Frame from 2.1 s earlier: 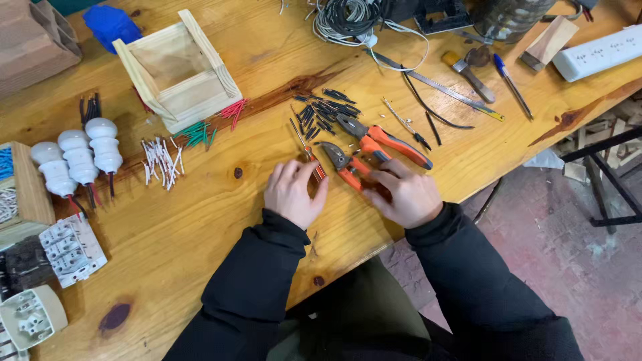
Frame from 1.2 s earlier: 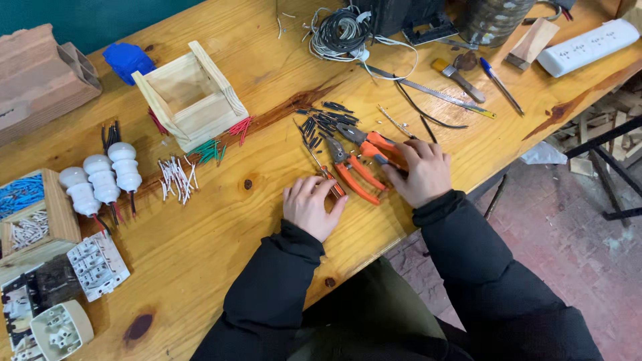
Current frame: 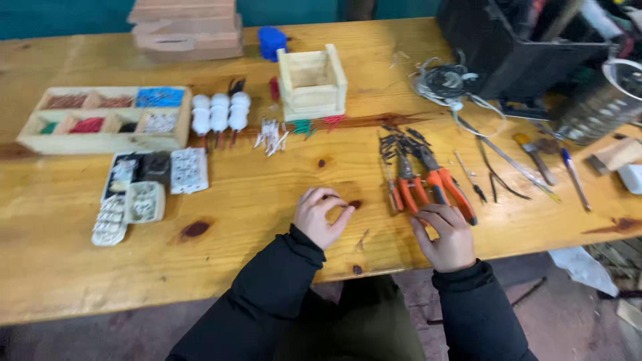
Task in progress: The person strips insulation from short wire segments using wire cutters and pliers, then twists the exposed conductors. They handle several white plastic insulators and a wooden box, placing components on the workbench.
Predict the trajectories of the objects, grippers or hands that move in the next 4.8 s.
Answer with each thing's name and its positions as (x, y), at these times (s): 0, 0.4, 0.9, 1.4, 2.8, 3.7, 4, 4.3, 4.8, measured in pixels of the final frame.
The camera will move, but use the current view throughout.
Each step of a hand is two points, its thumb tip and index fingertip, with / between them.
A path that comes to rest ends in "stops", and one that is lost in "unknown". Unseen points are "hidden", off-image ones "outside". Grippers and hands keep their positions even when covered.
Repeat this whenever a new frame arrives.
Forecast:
orange and grey combination pliers: (439, 180) (439, 180) (439, 180) (439, 180) (442, 178) (489, 193) (482, 199) stops
short white wire segment: hidden hidden hidden hidden (396, 156) (466, 168) (483, 167) (479, 182) (475, 184)
left hand: (351, 210)/(345, 209) (287, 196)/(282, 197) (314, 192)/(308, 186) (408, 196)/(402, 187) (391, 162)/(408, 161) (457, 172)/(468, 167) (471, 171)/(483, 167) (478, 177)/(483, 179) (477, 180)/(479, 183)
right hand: (413, 219)/(416, 217) (372, 216)/(372, 216) (346, 218)/(348, 218) (418, 215)/(424, 215) (443, 188)/(460, 177) (485, 206)/(493, 174) (483, 199)/(497, 165) (492, 190)/(498, 166) (508, 189)/(500, 167)

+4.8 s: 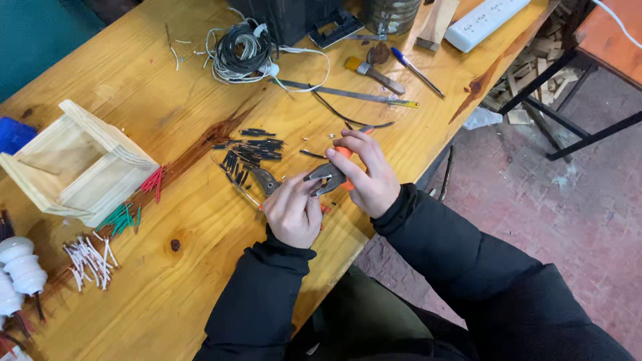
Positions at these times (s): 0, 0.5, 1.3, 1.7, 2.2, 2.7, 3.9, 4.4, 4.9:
orange and grey combination pliers: (339, 170) (340, 176) (352, 176) (347, 180) (362, 178) (352, 185) (350, 143) (336, 142) (327, 150)
short white wire segment: (317, 187) (317, 186) (334, 197) (321, 195) (349, 202) (343, 208) (287, 162) (264, 168) (222, 229)
left hand: (314, 184)/(321, 180) (315, 183)/(320, 182) (329, 193)/(337, 184) (323, 187)/(330, 181) (343, 199)/(352, 198) (351, 208)/(360, 213) (284, 168)/(289, 162) (263, 176)/(268, 170) (221, 236)/(225, 237)
right hand: (352, 161)/(326, 151) (349, 162)/(329, 150) (337, 170)/(342, 160) (333, 178)/(343, 167) (334, 174)/(343, 160) (323, 197)/(329, 172) (327, 153)/(333, 156) (332, 162)/(338, 130) (325, 167)/(328, 138)

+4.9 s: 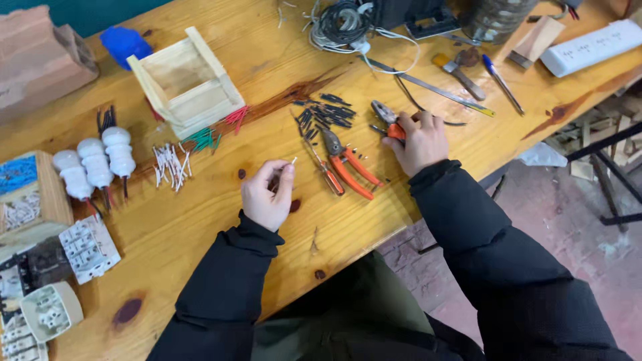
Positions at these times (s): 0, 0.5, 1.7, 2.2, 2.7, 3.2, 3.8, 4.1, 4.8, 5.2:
orange-handled cutting shears: (343, 159) (324, 155) (228, 166) (219, 163) (201, 171) (204, 171) (209, 174) (210, 175) (201, 172) (191, 171)
short white wire segment: (293, 161) (267, 170) (216, 161) (214, 166) (214, 166) (221, 169) (224, 171) (225, 171) (239, 180) (247, 189)
left hand: (290, 167)/(293, 169) (264, 173)/(265, 175) (213, 164)/(216, 163) (214, 165)/(212, 161) (214, 168)/(213, 166) (216, 171)/(220, 170) (219, 172)/(223, 171) (220, 173)/(224, 172) (234, 179)/(240, 183) (246, 186)/(257, 194)
right hand: (387, 144)/(399, 117) (343, 172)/(350, 153) (272, 179)/(248, 152) (260, 185)/(235, 151) (232, 177)/(220, 161) (238, 178)/(225, 162) (243, 181)/(228, 165) (245, 180)/(228, 164) (244, 178)/(232, 168) (240, 182)/(230, 176)

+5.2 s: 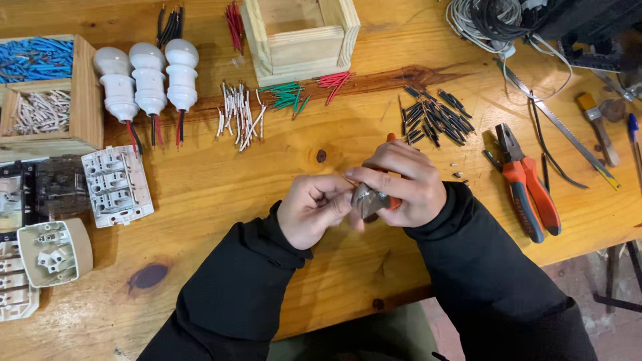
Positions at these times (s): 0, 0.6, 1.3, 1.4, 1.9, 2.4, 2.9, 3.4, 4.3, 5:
orange-handled cutting shears: (380, 200) (374, 190) (379, 191) (380, 193) (378, 184) (383, 198) (378, 189) (379, 193) (378, 188) (407, 166)
short white wire segment: (358, 198) (352, 178) (357, 181) (357, 186) (354, 172) (361, 194) (353, 181) stops
left hand: (360, 195)/(367, 208) (348, 180)/(349, 180) (355, 185)/(361, 188) (354, 189)/(362, 196) (348, 179)/(354, 172) (358, 192)/(367, 194) (365, 192)/(354, 177) (352, 190)/(367, 207) (348, 186)/(353, 196) (357, 186)/(363, 162)
right hand: (360, 191)/(346, 177) (358, 179)/(345, 161) (362, 182)/(349, 164) (362, 186)/(349, 167) (364, 176)/(350, 158) (363, 188)/(350, 174) (363, 186)/(349, 168) (361, 189)/(348, 169) (365, 180)/(350, 165) (376, 160)/(371, 150)

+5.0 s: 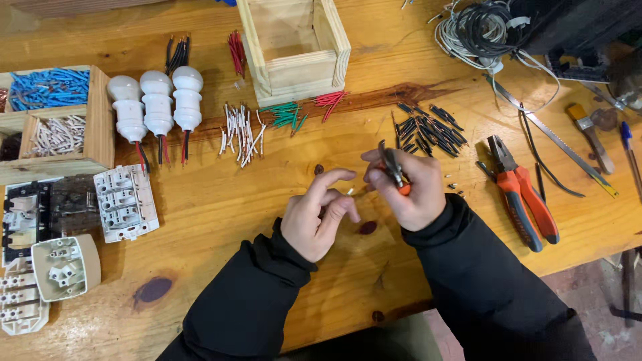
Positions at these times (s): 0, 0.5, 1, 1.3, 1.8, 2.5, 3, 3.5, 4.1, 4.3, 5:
orange-handled cutting shears: (398, 178) (376, 193) (372, 196) (372, 196) (375, 194) (424, 171) (418, 165) (452, 136) (372, 159) stops
short white wire segment: (349, 192) (339, 185) (338, 184) (338, 184) (336, 183) (342, 185) (354, 200) (327, 173) (337, 179) (338, 179) (350, 187)
left hand: (351, 197)/(355, 174) (330, 186)/(343, 189) (341, 187)/(346, 185) (334, 186)/(343, 186) (328, 185)/(343, 188) (335, 183)/(349, 197) (349, 199)/(359, 211) (324, 177)/(334, 181) (338, 184)/(346, 187) (339, 184)/(346, 187) (340, 184)/(356, 194)
right hand: (369, 172)/(364, 163) (355, 186)/(353, 168) (356, 193)/(350, 180) (356, 194)/(350, 179) (356, 189)/(352, 179) (421, 155)/(406, 150) (418, 149)/(397, 146) (458, 142)/(450, 105) (372, 162)/(376, 144) (372, 163)/(381, 145) (363, 181)/(352, 172)

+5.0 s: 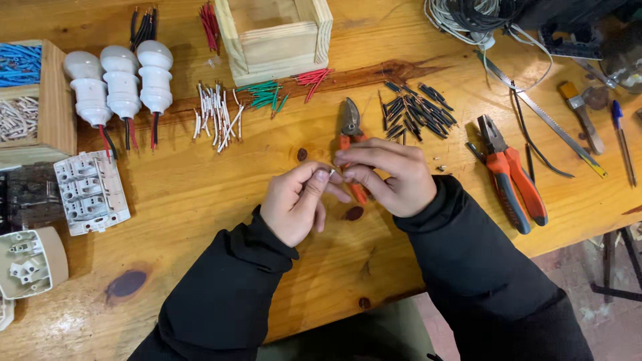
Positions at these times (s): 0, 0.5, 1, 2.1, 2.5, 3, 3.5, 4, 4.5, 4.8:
left hand: (321, 169)/(339, 179) (329, 173)/(341, 180) (329, 176)/(333, 173) (326, 177)/(332, 174) (323, 177)/(333, 173) (327, 177)/(333, 173) (324, 177)/(330, 176) (324, 174)/(332, 172) stops
right hand: (345, 165)/(333, 155) (341, 167)/(337, 170) (342, 165)/(339, 171) (340, 166)/(335, 171) (339, 168)/(334, 172) (339, 168)/(336, 171) (338, 169)/(336, 173) (338, 168)/(337, 174) (345, 162)/(341, 165) (358, 149)/(353, 153)

